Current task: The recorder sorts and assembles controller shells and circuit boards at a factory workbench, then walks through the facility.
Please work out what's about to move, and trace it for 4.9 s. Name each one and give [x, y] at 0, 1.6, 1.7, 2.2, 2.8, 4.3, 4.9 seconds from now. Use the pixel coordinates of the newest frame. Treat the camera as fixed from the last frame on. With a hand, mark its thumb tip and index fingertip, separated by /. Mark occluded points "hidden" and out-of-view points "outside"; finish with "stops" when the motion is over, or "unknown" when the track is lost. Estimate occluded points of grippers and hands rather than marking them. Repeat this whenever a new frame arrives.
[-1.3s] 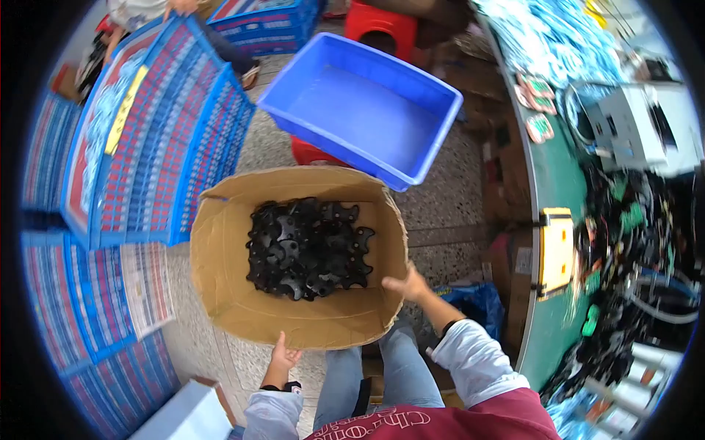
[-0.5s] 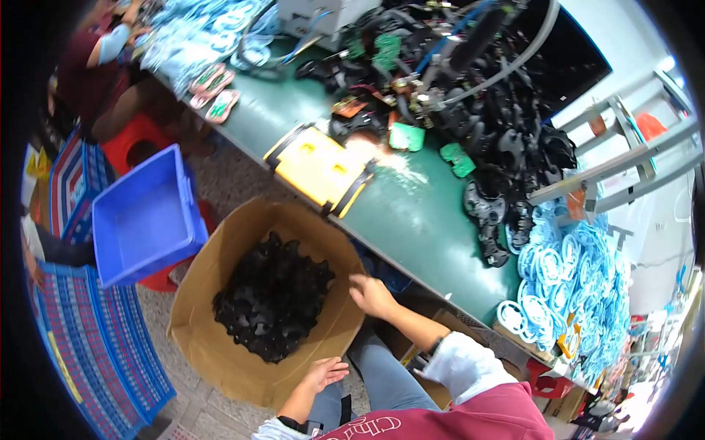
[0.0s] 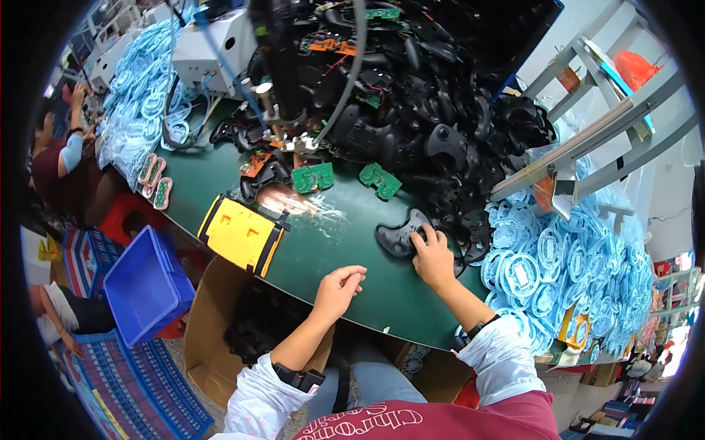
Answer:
stack of black controller shells: [402, 234] [411, 197] [411, 194] [251, 388] hidden hidden hidden
black controller shells: hidden hidden hidden [452, 259] [448, 256] [413, 211] [283, 366]
left hand: [358, 275]/[363, 270] [408, 225]/[410, 200] [407, 230]/[405, 197] [266, 414]/[243, 371] [364, 268]/[350, 236] [374, 240]/[364, 217] [269, 376]/[264, 369]
right hand: [424, 255]/[415, 236] [428, 206]/[441, 167] [427, 208]/[443, 158] [274, 386]/[255, 338] [443, 279]/[437, 247] [419, 238]/[403, 198] [457, 110]/[467, 91]

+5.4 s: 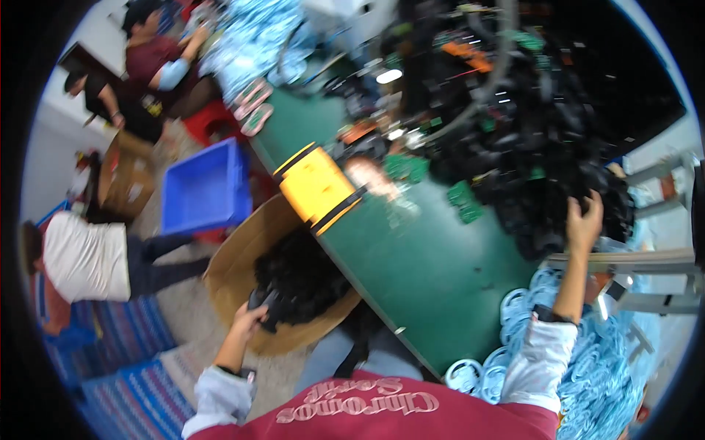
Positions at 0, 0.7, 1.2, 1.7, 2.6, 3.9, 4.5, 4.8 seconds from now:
bunch of black controller shells: hidden [534, 230] [526, 227] [505, 232] [520, 233] [295, 302] hidden hidden
black controller shell: hidden hidden hidden hidden hidden hidden [557, 170] [559, 202]
left hand: [266, 308]/[263, 302] [241, 310]/[231, 302] [426, 266]/[432, 245] [479, 270]/[488, 244] [510, 217]/[489, 214] [279, 330]/[263, 316] [350, 287]/[351, 275] [461, 251]/[462, 236]
right hand: [576, 199]/[593, 191] [311, 305]/[317, 273] [527, 231]/[556, 214] [516, 239]/[534, 217] [568, 223]/[565, 223] [409, 244]/[417, 228] [561, 181]/[568, 180] [568, 212]/[572, 206]

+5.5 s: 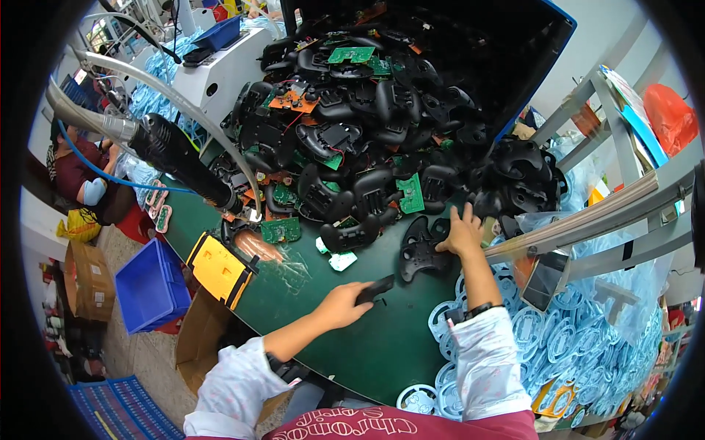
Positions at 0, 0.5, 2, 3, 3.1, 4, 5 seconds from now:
black controller shell: [374, 290] [225, 360] hidden hidden hidden hidden hidden
black controller shell: [424, 247] [441, 268] [227, 355] hidden hidden hidden hidden
left hand: [366, 305]/[366, 288] [250, 380]/[249, 366] [265, 404]/[267, 397] [299, 313]/[300, 304] [299, 314]/[300, 305] [302, 309]/[303, 300] [335, 264]/[333, 252]
right hand: [440, 248]/[456, 208] [456, 245]/[457, 237] [249, 371]/[250, 342] [500, 160]/[510, 153] [496, 162]/[507, 159] [449, 173]/[453, 146] [384, 179]/[402, 189]

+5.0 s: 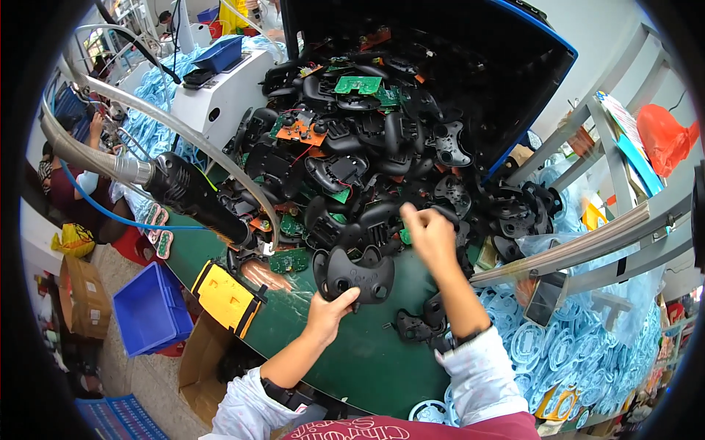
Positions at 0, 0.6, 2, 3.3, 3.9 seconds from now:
stack of black controller shells: [352, 275] [345, 319] [318, 358] hidden hidden
black controller shell: hidden hidden [437, 282] [323, 372] [248, 405]
left hand: [355, 292]/[352, 279] [332, 333]/[343, 300] [310, 381]/[310, 341] [323, 375]/[329, 354] [243, 404]/[248, 397]
right hand: [402, 209]/[418, 217] [394, 343]/[389, 308] [352, 336]/[385, 287] [333, 363]/[333, 329] [472, 226]/[481, 212]

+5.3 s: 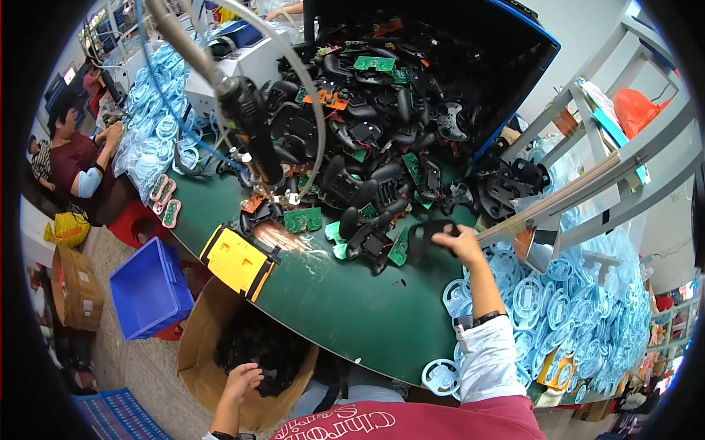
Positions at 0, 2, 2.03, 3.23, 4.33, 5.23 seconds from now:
stack of black controller shells: [432, 239] [382, 256] [379, 257] [370, 253] [384, 232] [366, 244]
left hand: [258, 371]/[256, 365] [398, 277]/[395, 263] [389, 279]/[386, 267] [385, 255]/[381, 226] [401, 230]/[400, 219] [369, 259]/[361, 250]
right hand: [435, 238]/[443, 232] [487, 173]/[497, 166] [487, 164]/[499, 159] [420, 209]/[409, 197] [434, 214]/[435, 205] [387, 251]/[391, 232]

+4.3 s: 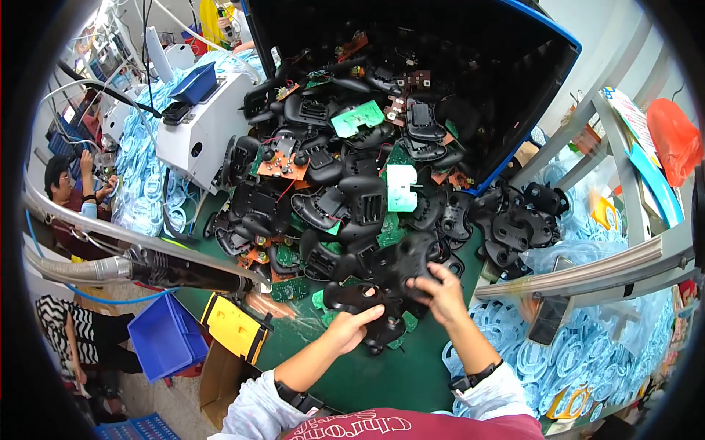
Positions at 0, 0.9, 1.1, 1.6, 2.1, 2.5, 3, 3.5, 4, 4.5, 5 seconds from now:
stack of black controller shells: [361, 308] [340, 327] [339, 331] [316, 350] [303, 365] [302, 374] [254, 412] [248, 425] hidden hidden hidden
black controller shell: hidden hidden hidden [472, 184] [465, 191] [458, 191] [450, 238] hidden hidden hidden hidden
black controller faceplate: hidden [401, 302] [401, 302] [401, 302] [401, 302] [401, 302] [401, 302] [401, 302] [421, 282] [481, 306] [256, 414]
left hand: [378, 307]/[380, 288] [343, 344]/[339, 327] [348, 343]/[342, 325] [321, 361]/[318, 346] [308, 374]/[304, 358] [309, 383]/[305, 366] [258, 418]/[256, 404] outside [265, 429]/[261, 422] [270, 424]/[272, 420] [294, 435]/[295, 431]
right hand: [419, 279]/[421, 265] [361, 336]/[368, 308] [421, 256]/[428, 253] [467, 195]/[474, 192] [451, 201]/[474, 208] [457, 210]/[482, 202] [445, 264]/[467, 231] [304, 404]/[292, 393] [438, 284]/[453, 270] [481, 317]/[457, 327] [286, 390]/[286, 384]

